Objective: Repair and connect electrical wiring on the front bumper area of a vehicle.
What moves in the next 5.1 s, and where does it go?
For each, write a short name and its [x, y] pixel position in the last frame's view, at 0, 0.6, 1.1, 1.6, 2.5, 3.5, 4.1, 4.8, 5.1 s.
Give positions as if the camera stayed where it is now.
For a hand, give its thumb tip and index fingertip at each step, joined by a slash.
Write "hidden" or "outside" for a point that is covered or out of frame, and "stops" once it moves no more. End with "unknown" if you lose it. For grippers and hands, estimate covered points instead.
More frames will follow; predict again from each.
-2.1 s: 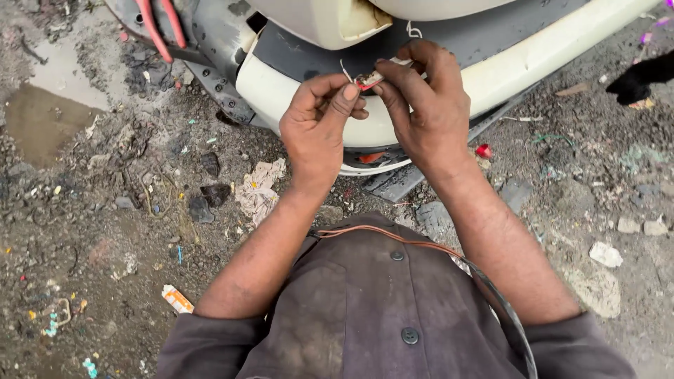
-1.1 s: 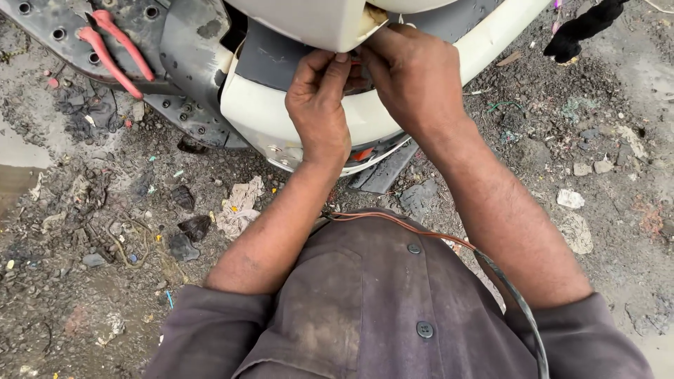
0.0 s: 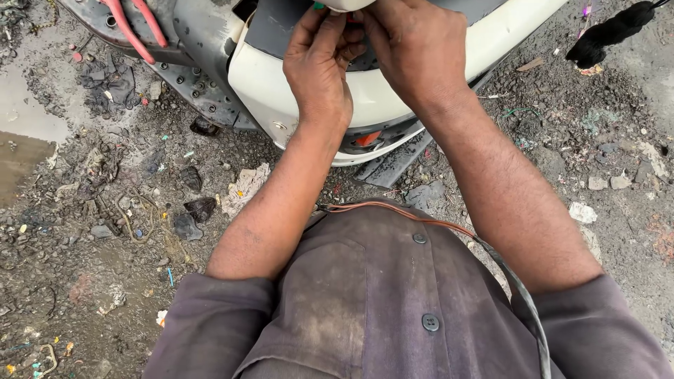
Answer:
small white wired LED module: hidden hidden hidden hidden [409, 49] [401, 52] [411, 29] [386, 10] outside
left hand: [332, 19]/[331, 7] [333, 9]/[334, 3] outside outside [361, 52]/[361, 49] [386, 113]/[380, 90] [371, 81]/[380, 65] [344, 39]/[353, 36] [358, 52]/[365, 47]
right hand: [369, 12]/[372, 10] [372, 19]/outside outside [439, 2]/[450, 5] [427, 50]/[421, 28] [396, 61]/[399, 38] [398, 41]/[413, 21] [383, 29]/[423, 0] [372, 34]/[384, 9]

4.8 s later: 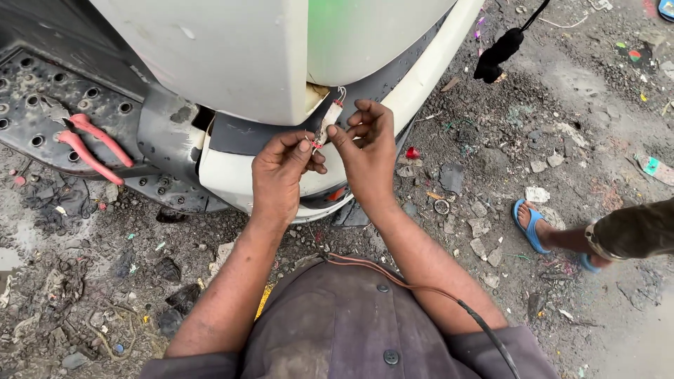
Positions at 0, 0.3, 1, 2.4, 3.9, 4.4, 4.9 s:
small white wired LED module: [331, 118] [350, 101] [353, 103] hidden hidden hidden hidden
left hand: [306, 143]/[311, 138] [316, 142]/[320, 137] [325, 133]/[327, 125] [304, 139]/[304, 141] [307, 145]/[308, 139] [292, 125]/[295, 131] [288, 123]/[291, 130]
right hand: [332, 130]/[354, 106] [325, 136]/[329, 118] [331, 131]/[338, 123] [325, 135]/[319, 125] [320, 138]/[321, 133] [316, 129]/[316, 116] [317, 126]/[310, 118]

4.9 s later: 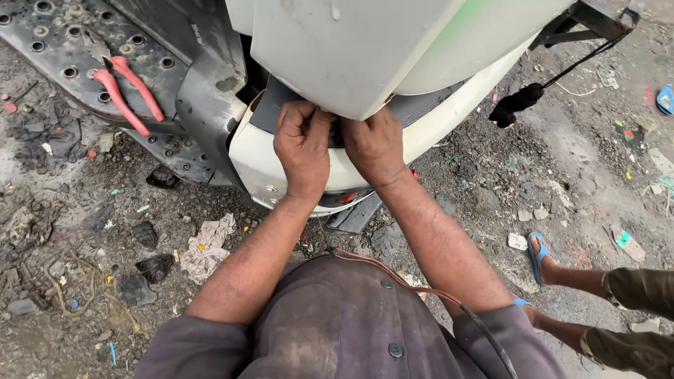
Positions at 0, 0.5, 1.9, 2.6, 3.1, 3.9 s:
left hand: [324, 108]/[324, 115] [333, 113]/[328, 116] [332, 104]/[334, 99] [333, 105]/[334, 103] [335, 108]/[335, 111] [325, 102]/[322, 100]
right hand: [347, 118]/[345, 108] [347, 116]/[343, 114] [347, 114]/[352, 101] [346, 103]/[352, 93] [350, 109]/[354, 98] [342, 107]/[347, 102]

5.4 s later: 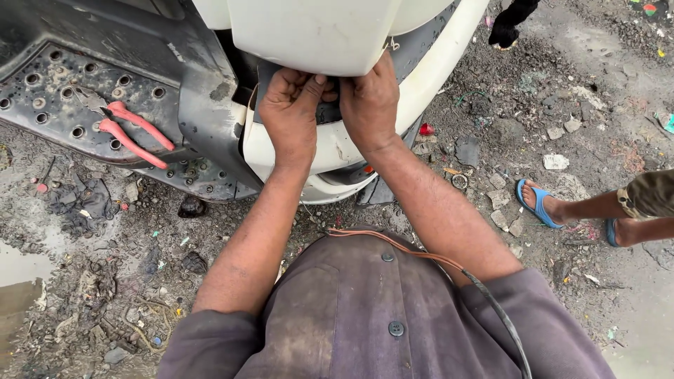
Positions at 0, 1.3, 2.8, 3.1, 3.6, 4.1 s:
black cable with orange wire ends: [474, 281] [474, 281] [474, 281] [474, 281] [474, 281] outside
right hand: [345, 71]/[344, 58] [351, 75]/[351, 64] [433, 285]/[432, 288] [489, 292]/[480, 293] outside outside

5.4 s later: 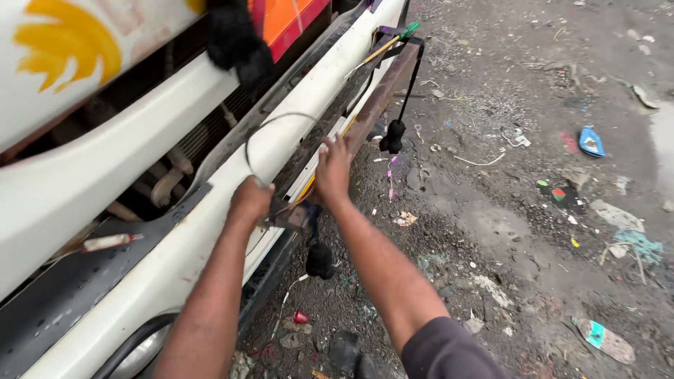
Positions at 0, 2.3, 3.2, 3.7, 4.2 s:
black cable with orange wire ends: [269, 121] [244, 140] hidden hidden hidden
small roll of electrical tape: hidden hidden [247, 289] [234, 282] [284, 325]
left hand: [275, 184]/[263, 182] outside/[281, 339] [262, 367]/[260, 359] [235, 304]/[234, 291] [271, 346]/[266, 344]
right hand: [328, 149]/[332, 137] outside unknown

